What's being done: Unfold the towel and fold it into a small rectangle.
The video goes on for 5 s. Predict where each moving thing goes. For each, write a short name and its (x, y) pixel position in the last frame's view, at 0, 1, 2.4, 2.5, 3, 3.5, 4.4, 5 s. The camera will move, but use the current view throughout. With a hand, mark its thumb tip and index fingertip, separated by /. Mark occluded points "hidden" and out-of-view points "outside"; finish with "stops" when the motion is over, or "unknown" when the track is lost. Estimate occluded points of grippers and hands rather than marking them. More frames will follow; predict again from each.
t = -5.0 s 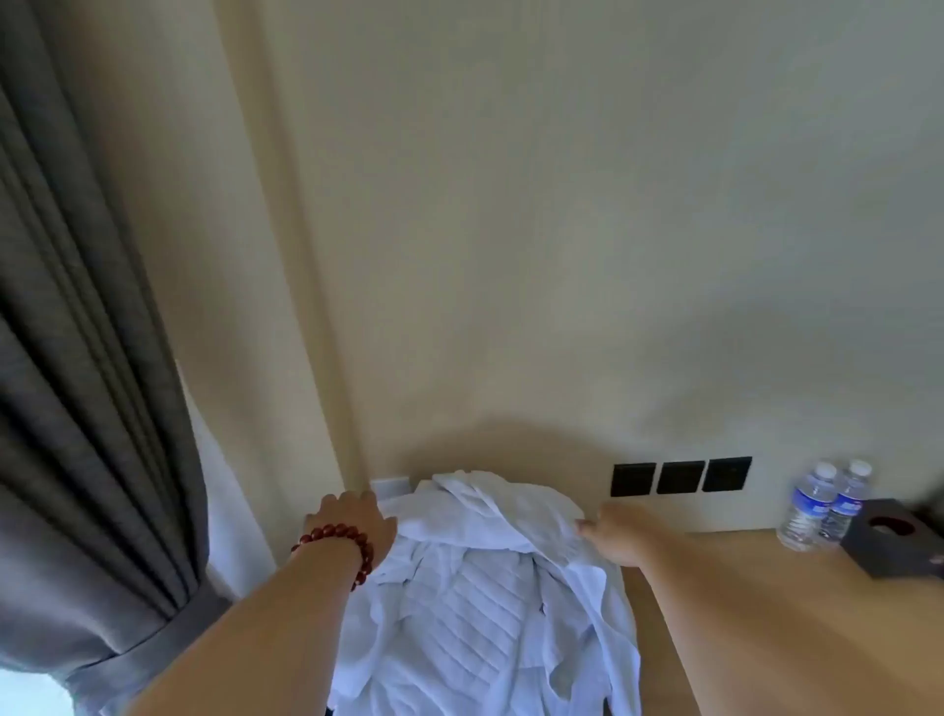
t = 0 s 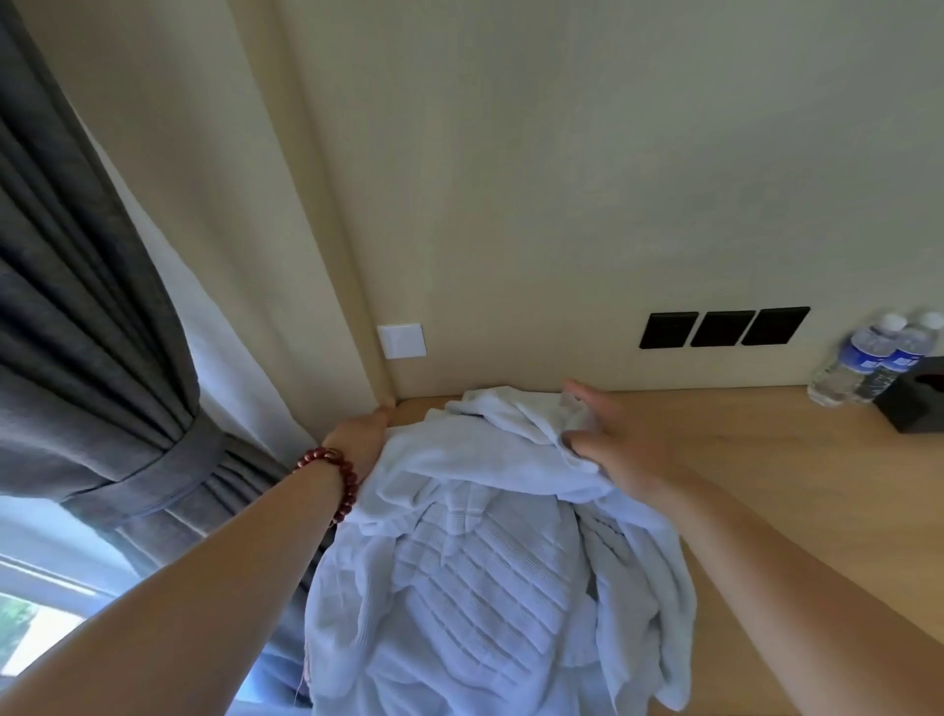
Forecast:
small white towel: (516, 410) (528, 419) (586, 369) (595, 360) (789, 300) outside outside outside
left hand: (384, 401)/(389, 422) (489, 431)/(486, 380) (528, 324)/(516, 333) (548, 320)/(528, 321) (680, 277)/(662, 273) (925, 158)/(899, 162) (930, 320)/(880, 302) outside
right hand: (564, 443)/(554, 391) (556, 415)/(558, 424) (547, 294)/(539, 304) (562, 275)/(555, 288) (901, 89)/(864, 115) outside outside outside

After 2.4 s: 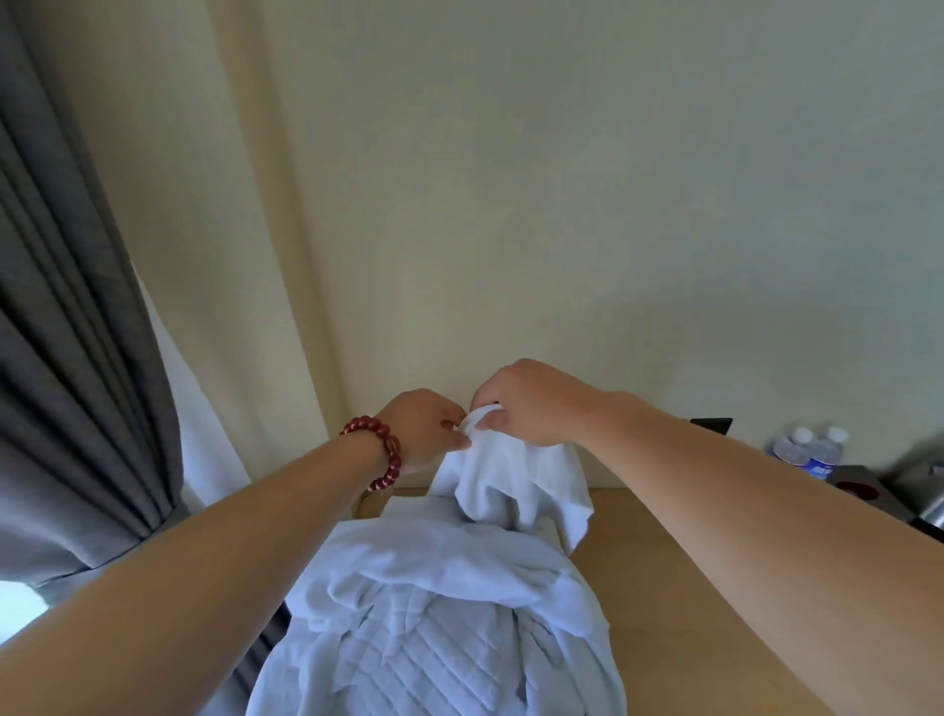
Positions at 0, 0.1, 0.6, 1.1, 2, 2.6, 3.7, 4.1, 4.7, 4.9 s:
small white towel: (513, 475) (519, 468) (664, 427) (862, 412) (941, 508) outside outside outside outside outside
left hand: (468, 436)/(457, 443) (483, 434)/(466, 434) (582, 405)/(568, 402) (735, 335)/(718, 337) (763, 448)/(720, 434) (799, 413)/(798, 416) unknown
right hand: (479, 414)/(476, 420) (490, 400)/(488, 409) (707, 294)/(692, 304) outside outside outside outside outside outside outside

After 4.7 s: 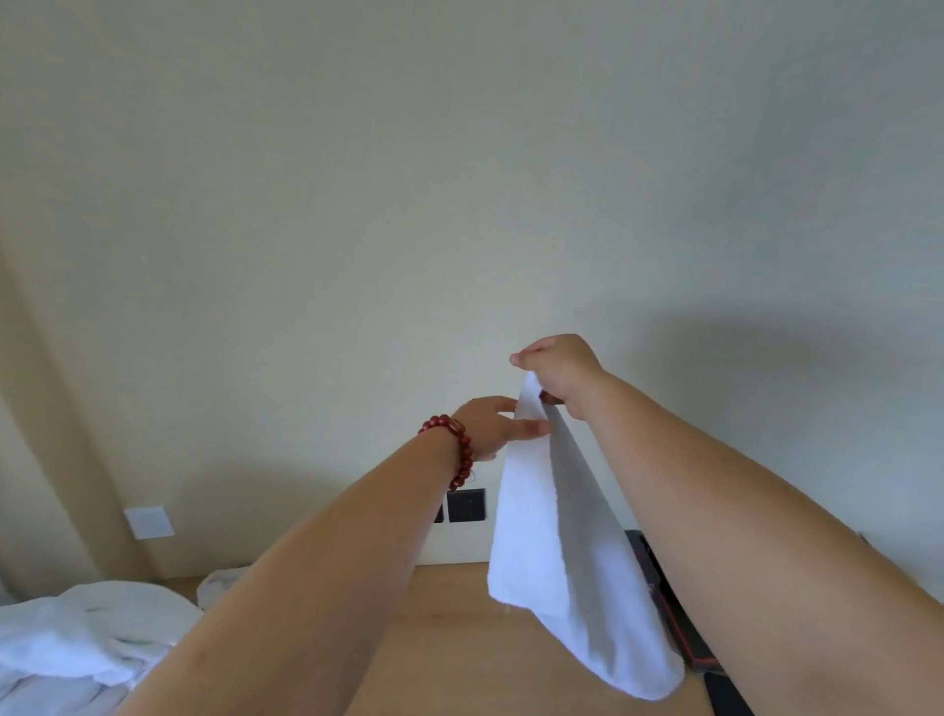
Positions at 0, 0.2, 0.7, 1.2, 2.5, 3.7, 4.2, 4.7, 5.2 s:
small white towel: (572, 546) (552, 563) (532, 563) (506, 579) (527, 589) (517, 568) (480, 560) (457, 555) (445, 567)
left hand: (551, 426)/(525, 413) (560, 422)/(535, 423) (470, 457)/(482, 466) (449, 460)/(448, 468) (450, 466)/(446, 442) (489, 418)/(472, 443) (415, 385)/(419, 416) (397, 295)/(403, 321) (411, 313)/(414, 341)
right hand: (512, 357)/(518, 360) (537, 373)/(536, 379) (542, 399)/(550, 392) (536, 434)/(523, 423) (511, 451)/(496, 441) (489, 419)/(507, 441) (468, 454)/(486, 468) unknown

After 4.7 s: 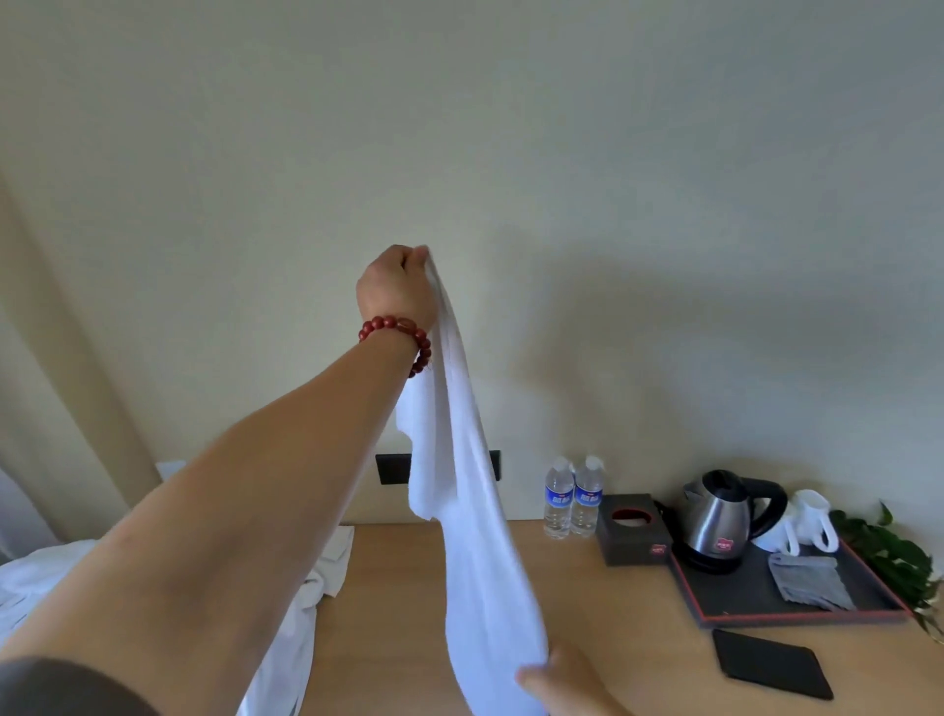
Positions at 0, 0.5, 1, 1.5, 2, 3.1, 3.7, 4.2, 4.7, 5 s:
small white towel: (472, 509) (460, 521) (530, 536) (509, 533) (505, 521) (501, 532) (505, 530) (506, 522) (516, 458) (550, 443)
left hand: (411, 249)/(418, 276) (426, 268)/(430, 297) (468, 302)/(472, 327) (472, 333)/(472, 358) (483, 374)/(489, 397) (493, 378)/(511, 377) (496, 389)/(521, 392) (483, 359)/(520, 374) (481, 367)/(498, 382) (511, 395)/(508, 399)

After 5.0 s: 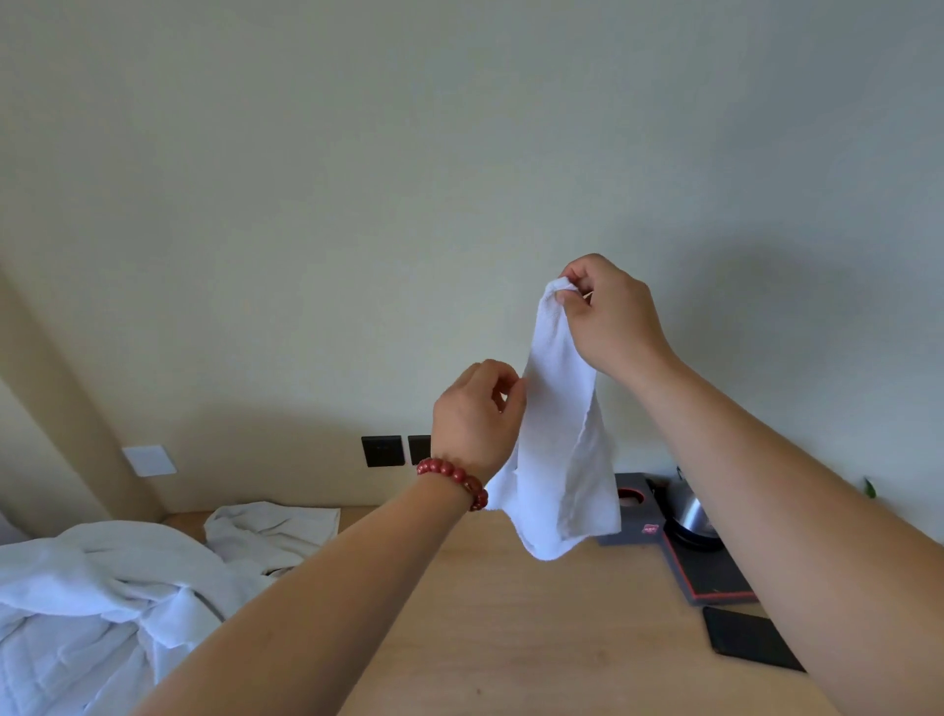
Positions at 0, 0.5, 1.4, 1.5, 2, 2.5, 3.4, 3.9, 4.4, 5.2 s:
small white towel: (558, 435) (544, 463) (562, 400) (580, 407) (582, 470) (574, 452) (501, 461) (496, 511) (486, 516) (489, 615)
left hand: (514, 382)/(511, 387) (534, 442)/(562, 431) (576, 450)/(580, 455) (553, 436)/(556, 429) (557, 462)/(538, 474) (477, 492)/(488, 505) (339, 386)/(334, 388) (364, 404)/(358, 423) (353, 448)/(368, 456) (393, 648)/(409, 635)
right hand: (569, 288)/(561, 286) (568, 299)/(560, 296) (618, 295)/(622, 290) (620, 294)/(625, 290) (596, 296)/(598, 290) (641, 293)/(642, 284) (630, 361)/(625, 347) (623, 435)/(615, 422) (602, 451)/(592, 446) (597, 673)/(584, 660)

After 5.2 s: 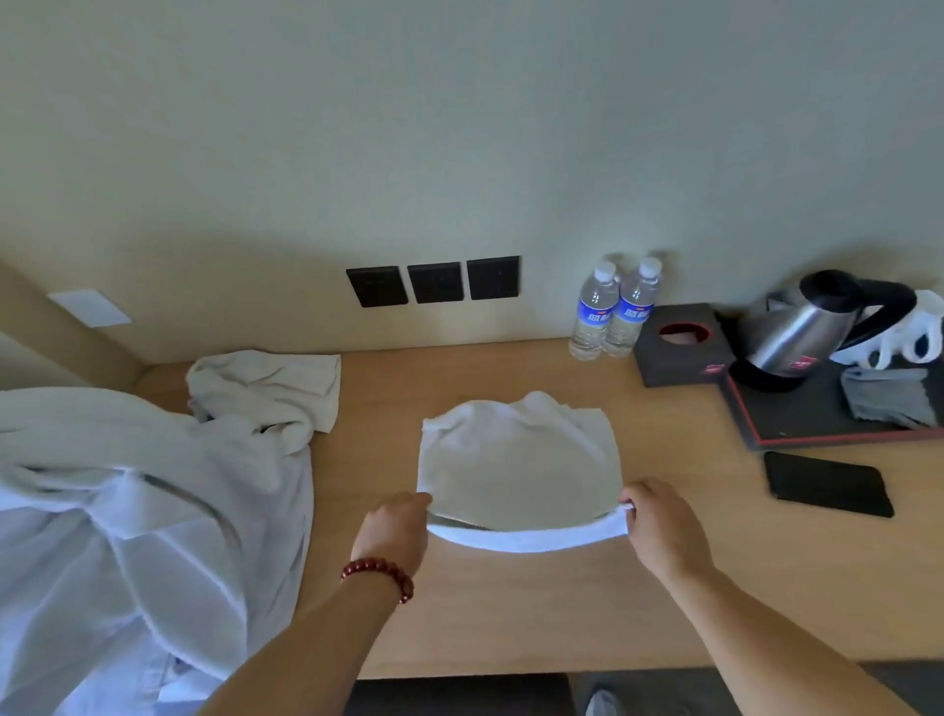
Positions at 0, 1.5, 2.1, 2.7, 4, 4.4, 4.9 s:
small white towel: (519, 472) (512, 327) (517, 482) (512, 280) (520, 527) (520, 505) (520, 505)
left hand: (410, 512)/(428, 494) (357, 299)/(362, 294) (383, 422)/(392, 421) (364, 294)/(373, 285) (446, 595)/(432, 594) (491, 533)/(465, 489) (493, 502)/(472, 467)
right hand: (642, 525)/(627, 513) (667, 276)/(656, 269) (638, 466)/(633, 467) (659, 277)/(655, 273) (628, 570)/(620, 542) (540, 507)/(550, 470) (542, 481)/(558, 448)

